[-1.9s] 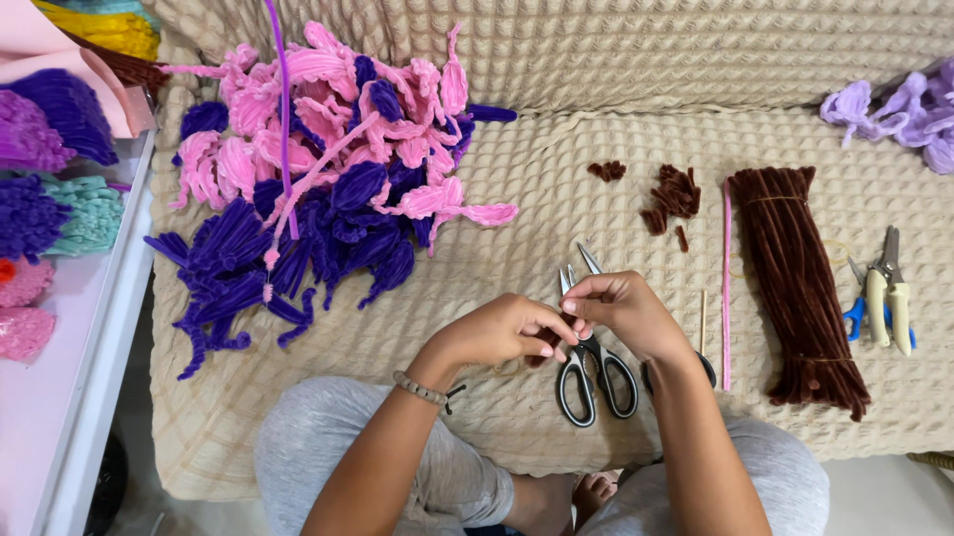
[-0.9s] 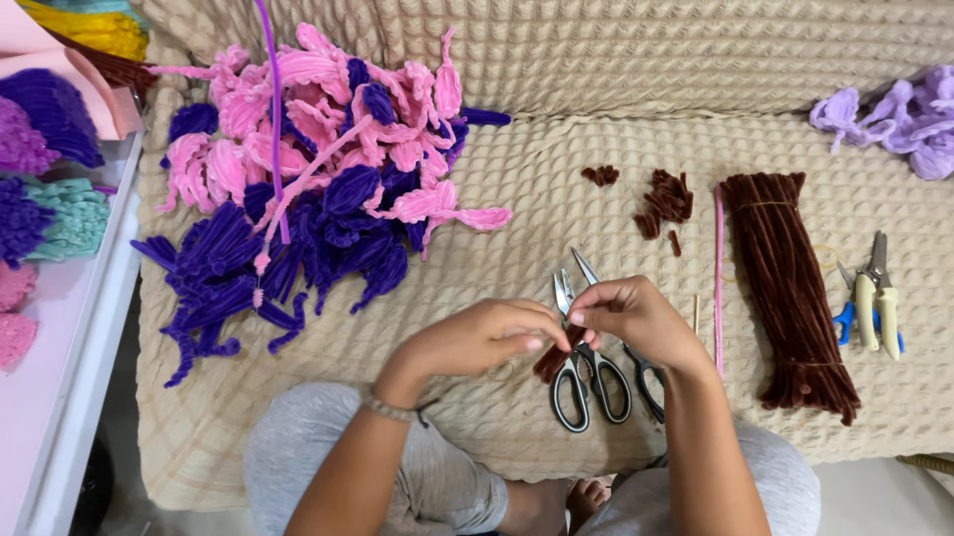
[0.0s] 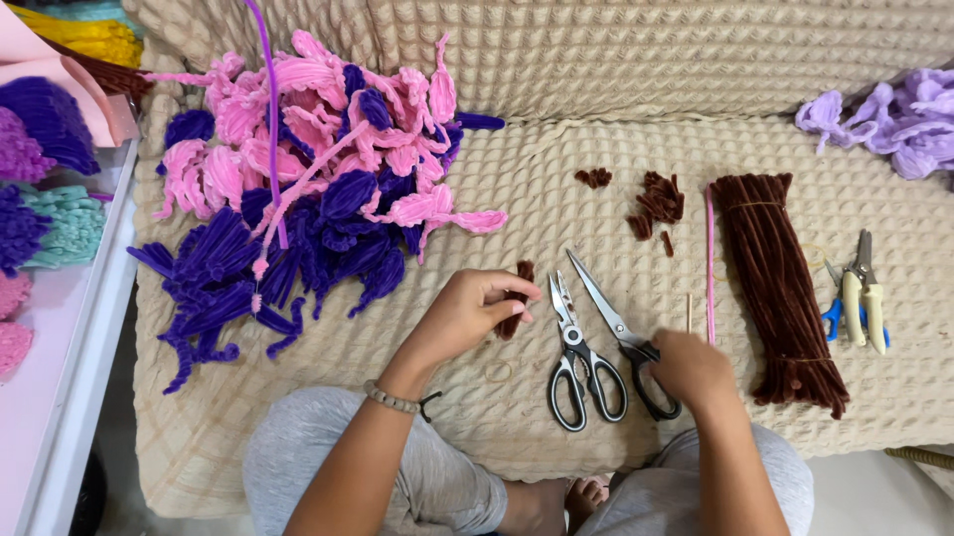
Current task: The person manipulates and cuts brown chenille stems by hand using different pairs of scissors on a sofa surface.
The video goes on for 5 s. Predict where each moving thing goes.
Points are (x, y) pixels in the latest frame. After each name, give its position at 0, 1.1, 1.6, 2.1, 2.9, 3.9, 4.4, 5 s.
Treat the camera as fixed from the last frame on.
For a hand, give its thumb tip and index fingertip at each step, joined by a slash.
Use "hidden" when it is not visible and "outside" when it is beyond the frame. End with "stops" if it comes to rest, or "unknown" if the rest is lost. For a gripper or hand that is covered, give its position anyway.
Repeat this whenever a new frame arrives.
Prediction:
large black-handled scissors: (623, 333) (585, 377) (589, 380) (585, 384) (583, 388) (575, 389) (566, 392) (571, 386)
small bunch of short brown chenille pieces: (516, 301) (500, 298) (510, 313) (511, 320) (512, 323) (518, 344) (517, 355) (522, 349)
left hand: (524, 307)/(544, 289) (510, 310)/(532, 293) (521, 334)/(545, 313) (528, 350)/(548, 319) (528, 354)/(549, 320) (531, 367)/(560, 329) (527, 378)/(558, 340) (530, 371)/(560, 333)
right hand: (651, 364)/(652, 354) (601, 427)/(583, 395) (597, 432)/(590, 396) (582, 427)/(576, 402) (571, 420)/(585, 414) (569, 415)/(570, 410) (554, 422)/(557, 397) (566, 402)/(580, 403)

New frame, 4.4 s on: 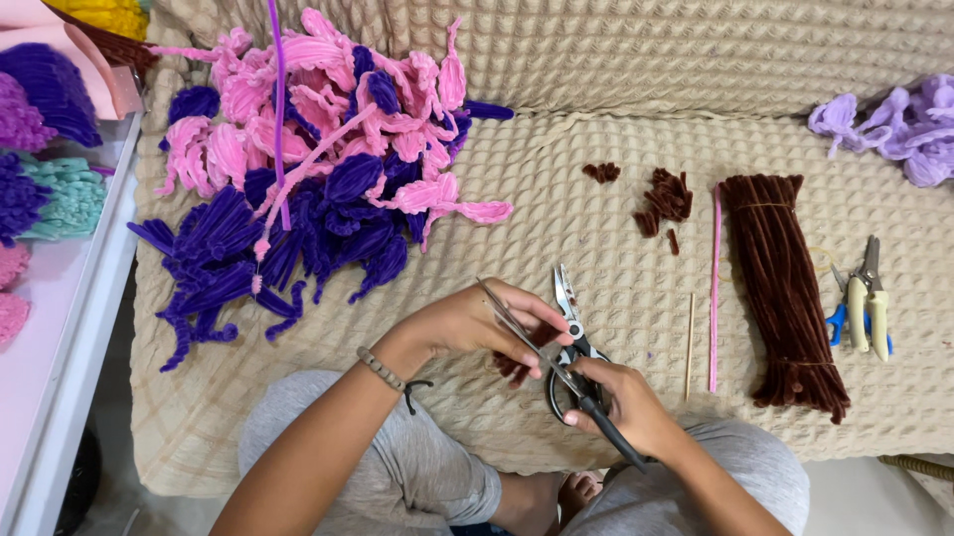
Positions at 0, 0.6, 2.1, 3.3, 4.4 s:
large black-handled scissors: (572, 384) (577, 378) (640, 328) stops
small bunch of short brown chenille pieces: (526, 345) (531, 339) (565, 273) hidden (647, 215)
left hand: (535, 369)/(569, 332) (538, 362)/(570, 325) (538, 292)/(549, 226) (569, 308)/(558, 267) (565, 305)/(568, 281)
right hand: (559, 414)/(562, 389) (571, 394)/(585, 396) (570, 276)/(554, 294) (564, 295)/(544, 283) (690, 220)/(683, 222)

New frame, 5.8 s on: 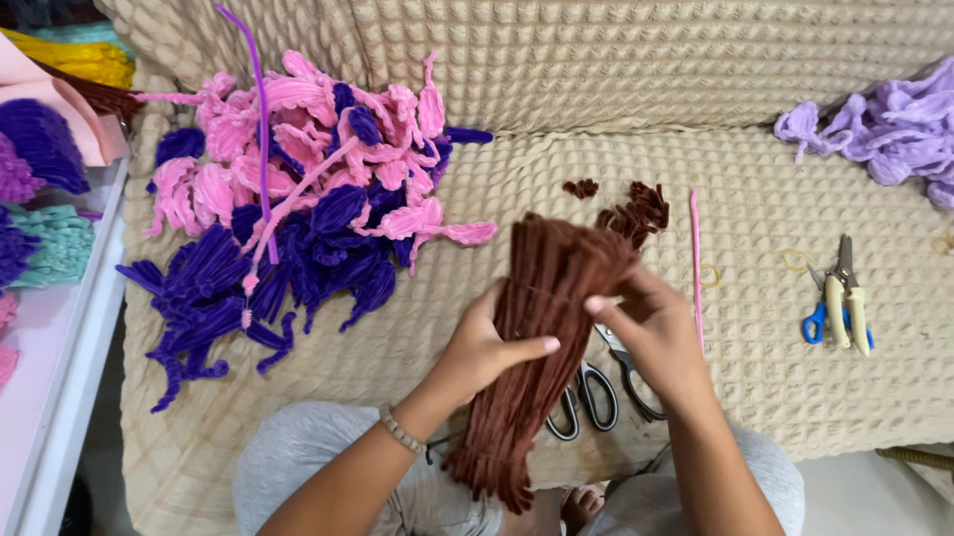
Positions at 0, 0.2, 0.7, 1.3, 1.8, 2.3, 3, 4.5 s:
large banded bundle of brown chenille stems: (529, 354) (528, 374) (522, 369) (524, 370) (539, 399) (496, 344) (802, 282) (783, 255)
pair of long brown chenille stems: hidden hidden (585, 314) (577, 338) (686, 192) (584, 309) (493, 413) (526, 306)
few loose long brown chenille stems: hidden hidden (583, 316) (576, 340) (684, 193) (577, 314) (493, 410) (499, 308)
left hand: (556, 345)/(538, 282) (569, 357)/(538, 289) (549, 334)/(531, 289) (551, 337)/(536, 290) (575, 366)/(570, 325) (515, 267)/(487, 232) (816, 183)/(751, 205) (529, 281)/(519, 279)
right hand: (581, 301)/(583, 277) (587, 290)/(600, 269) (597, 276)/(594, 280) (600, 273)/(596, 275) (779, 78)/(760, 91) unknown

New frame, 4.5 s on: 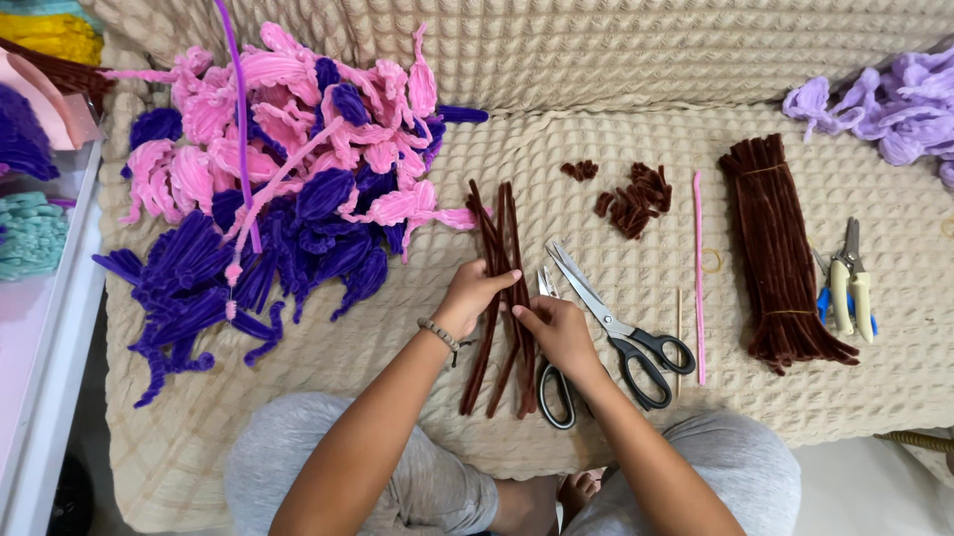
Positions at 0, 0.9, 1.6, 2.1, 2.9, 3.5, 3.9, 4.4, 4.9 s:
pair of long brown chenille stems: (517, 298) (550, 260) (489, 288) (477, 302) (429, 272) (459, 272) (454, 312) (546, 358) (538, 378)
few loose long brown chenille stems: (490, 301) (506, 313) (513, 307) stops
left hand: (521, 272)/(511, 270) (514, 256)/(489, 253) (443, 200)/(469, 192) (438, 199)/(468, 195) (288, 176)/(296, 173) (326, 184)/(319, 179) (408, 194)/(412, 193) (553, 302)/(575, 308) (562, 319)/(587, 331)
right hand: (519, 308)/(522, 310) (558, 291)/(546, 286) (519, 318)/(511, 343) (508, 334)/(497, 342) (530, 332)/(530, 356) (584, 368)/(575, 344) (564, 376)/(547, 371) (560, 315)/(564, 310) (557, 326)/(570, 321)

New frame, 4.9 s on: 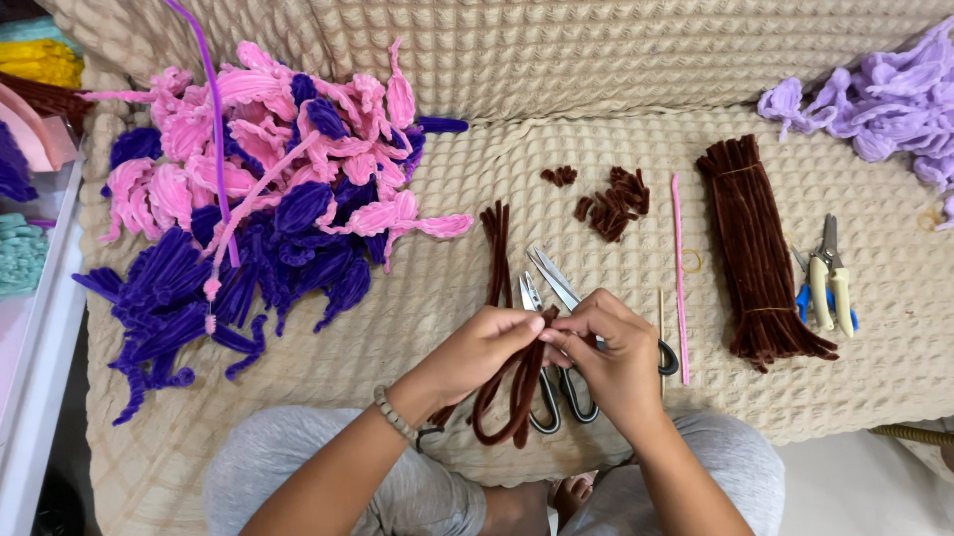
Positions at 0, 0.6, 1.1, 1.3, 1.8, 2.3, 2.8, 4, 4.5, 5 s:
pair of long brown chenille stems: (520, 384) (513, 405) (535, 368) (539, 367) (492, 305) (482, 303) (480, 295) (445, 282) (444, 276) (467, 290)
left hand: (542, 324)/(568, 335) (550, 347)/(551, 370) (536, 299)/(552, 309) (542, 296)/(556, 308) (452, 239)/(469, 250) (423, 225)/(439, 236) (411, 224)/(431, 234) (456, 239)/(480, 229) (456, 234)/(477, 223) (482, 247)/(507, 268)
right hand: (538, 332)/(551, 326) (543, 352)/(589, 346) (533, 317)/(514, 316) (536, 317)/(520, 337) (505, 318)/(498, 341) (508, 321)/(501, 353) (516, 318)/(512, 351) (557, 385)/(568, 364) (590, 398)/(529, 340) (586, 388)/(523, 345)

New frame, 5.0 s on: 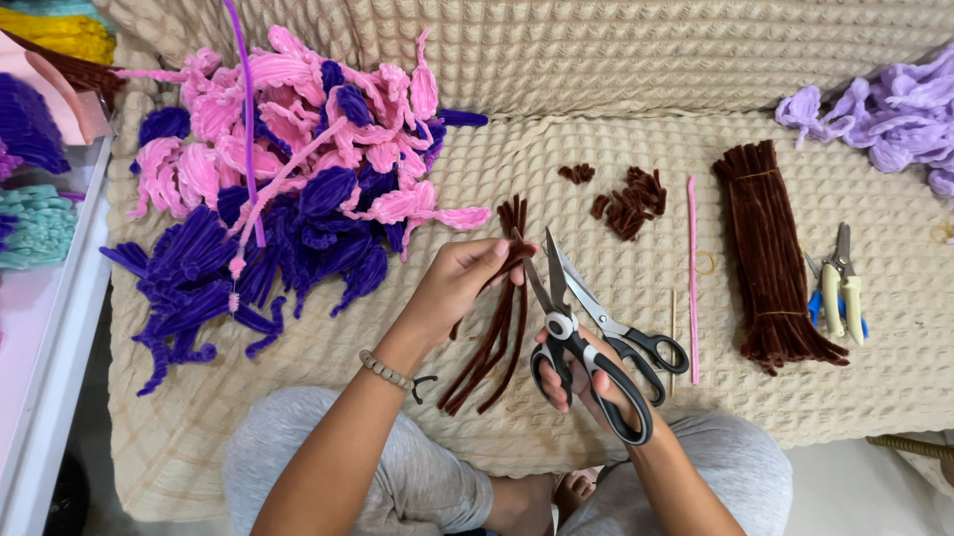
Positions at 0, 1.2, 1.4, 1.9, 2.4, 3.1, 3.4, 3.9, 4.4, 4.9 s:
black-and-white kitchen scissors: (562, 329) (568, 331) (566, 337) (553, 342) (563, 332) (569, 339) (564, 345) (563, 345) (564, 339) (590, 311)
pair of long brown chenille stems: (489, 278) (488, 282) (484, 275) (493, 283) (506, 295) (507, 302) (502, 306) (501, 309) (502, 308) (457, 259)
left hand: (506, 236)/(529, 259) (510, 285)/(541, 256) (520, 271)/(529, 273) (531, 274)/(539, 283) (543, 294)/(537, 309) (553, 296)/(540, 317) (549, 296)/(541, 316) (548, 300)/(538, 318) (547, 298)/(525, 316) (460, 212)/(483, 208)
right hand: (602, 380)/(539, 336) (611, 385)/(535, 334) (610, 392)/(533, 350) (553, 393)/(517, 356) (585, 383)/(533, 357) (593, 395)/(539, 361) (568, 398)/(535, 360) (584, 401)/(534, 359) (591, 394)/(534, 357) (576, 356)/(592, 330)

